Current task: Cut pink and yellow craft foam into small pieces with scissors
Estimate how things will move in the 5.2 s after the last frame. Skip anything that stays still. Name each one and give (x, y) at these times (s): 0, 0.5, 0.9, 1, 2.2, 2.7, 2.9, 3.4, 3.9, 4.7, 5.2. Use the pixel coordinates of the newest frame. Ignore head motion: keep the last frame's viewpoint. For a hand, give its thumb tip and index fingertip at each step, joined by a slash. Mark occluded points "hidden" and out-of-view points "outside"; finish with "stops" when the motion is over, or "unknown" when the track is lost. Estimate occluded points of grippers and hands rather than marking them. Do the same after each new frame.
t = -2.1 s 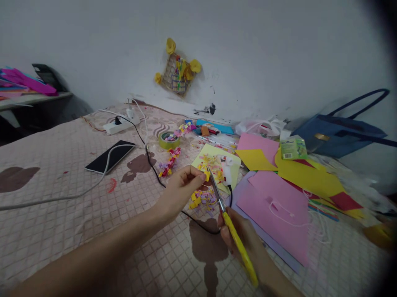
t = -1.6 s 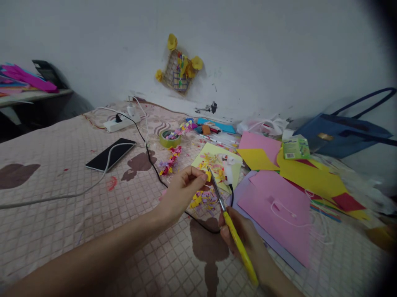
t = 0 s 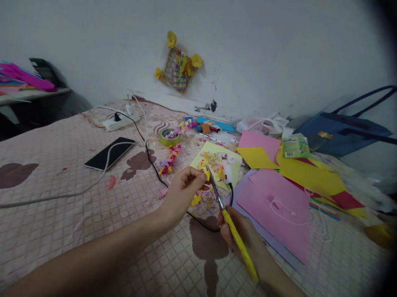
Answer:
scissors with yellow and red handles: (225, 212) (225, 213) (227, 214) (227, 214) (240, 205) (245, 199) stops
small yellow foam piece: (207, 175) (207, 175) (208, 176) (208, 176) (215, 195) (220, 211) (221, 217) (220, 209) (226, 213) (222, 211) (220, 209)
left hand: (208, 176)/(206, 180) (208, 176)/(205, 181) (209, 174)/(205, 180) (209, 175)/(205, 179) (220, 195)/(211, 198) (227, 212)/(219, 216) (227, 217)/(220, 219) (226, 211)/(217, 213) (229, 216)/(229, 211) (217, 216)/(217, 217) (220, 210)/(217, 211)
right hand: (216, 224)/(226, 232) (215, 223)/(224, 230) (217, 225)/(226, 231) (217, 225)/(227, 232) (230, 212)/(232, 223) (225, 211)/(227, 211) (224, 212)/(227, 210) (225, 209)/(227, 211) (229, 209)/(229, 207) (229, 205)/(230, 211) (227, 206)/(230, 207)

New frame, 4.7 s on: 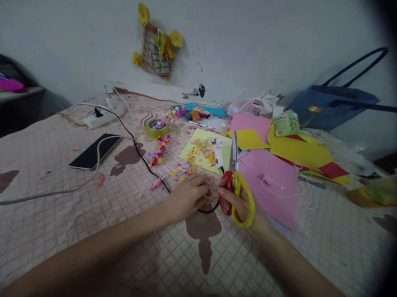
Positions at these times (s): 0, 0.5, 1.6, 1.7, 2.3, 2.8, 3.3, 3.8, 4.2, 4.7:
left hand: (208, 199)/(208, 200) (209, 193)/(206, 194) (215, 192)/(209, 198) (215, 190)/(209, 198) (216, 189)/(211, 200) (210, 188)/(210, 193) (214, 188)/(209, 197) (215, 189)/(210, 195) (214, 185)/(210, 197) (210, 187)/(209, 192)

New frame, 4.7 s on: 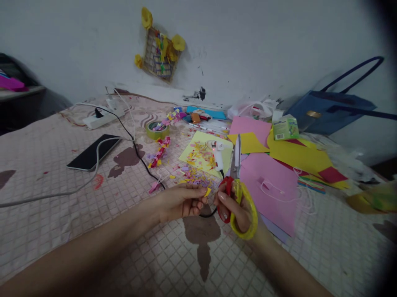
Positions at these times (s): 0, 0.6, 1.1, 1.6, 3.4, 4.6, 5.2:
scissors with yellow and red handles: (236, 185) (234, 185) (232, 189) (217, 199) stops
small yellow foam piece: (208, 191) (206, 183) (204, 175) (193, 163) stops
left hand: (210, 191)/(208, 196) (209, 190)/(210, 192) (204, 178)/(201, 183) (193, 165)/(193, 168) (194, 166)/(192, 171) (194, 165)/(192, 170) (192, 163)/(189, 167)
right hand: (218, 192)/(218, 197) (217, 194)/(217, 200) (223, 198)/(218, 203) (214, 203)/(215, 216) (205, 211)/(214, 217) stops

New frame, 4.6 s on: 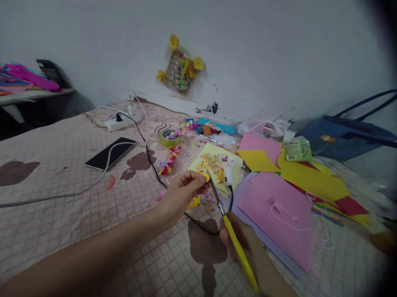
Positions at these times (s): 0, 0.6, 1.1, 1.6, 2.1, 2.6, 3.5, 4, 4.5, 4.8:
scissors with yellow and red handles: (225, 218) (227, 218) (236, 210) (240, 209) (225, 217) stops
small yellow foam piece: (207, 177) (206, 176) (216, 194) (218, 196) (207, 176) stops
left hand: (209, 178)/(206, 183) (207, 176)/(203, 180) (219, 192)/(212, 198) (220, 197)/(214, 200) (209, 179)/(205, 181) (209, 181)/(207, 184) (210, 183)/(208, 186) stops
right hand: (217, 229)/(225, 235) (215, 228)/(225, 236) (232, 215)/(224, 224) (229, 214)/(230, 227) (220, 225)/(220, 233) (214, 226)/(221, 235) stops

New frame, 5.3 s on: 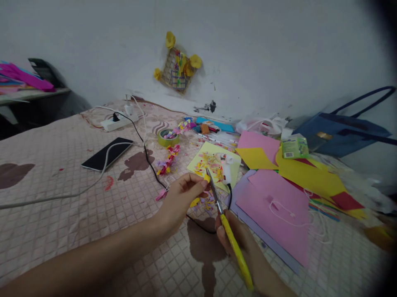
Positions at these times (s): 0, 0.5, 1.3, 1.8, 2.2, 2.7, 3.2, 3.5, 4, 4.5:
scissors with yellow and red handles: (223, 217) (245, 203) (244, 204) (227, 216) stops
small yellow foam piece: (207, 177) (222, 219) (220, 206) (207, 177) stops
left hand: (209, 182)/(206, 186) (226, 225)/(220, 226) (223, 205)/(215, 209) (207, 177)/(204, 180) stops
right hand: (215, 226)/(220, 234) (224, 215)/(228, 214) (226, 212)/(231, 216) (219, 226)/(226, 232) unknown

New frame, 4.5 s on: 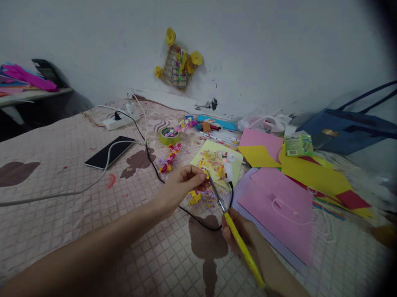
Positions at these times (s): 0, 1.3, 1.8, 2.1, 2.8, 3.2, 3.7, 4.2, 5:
right hand: (217, 224)/(223, 230) (217, 225)/(222, 231) (217, 227)/(223, 233) (216, 228)/(222, 230) (218, 229)/(224, 232) (219, 230)/(224, 233) (221, 228)/(227, 235) (240, 215)/(235, 235) (235, 215)/(233, 230)

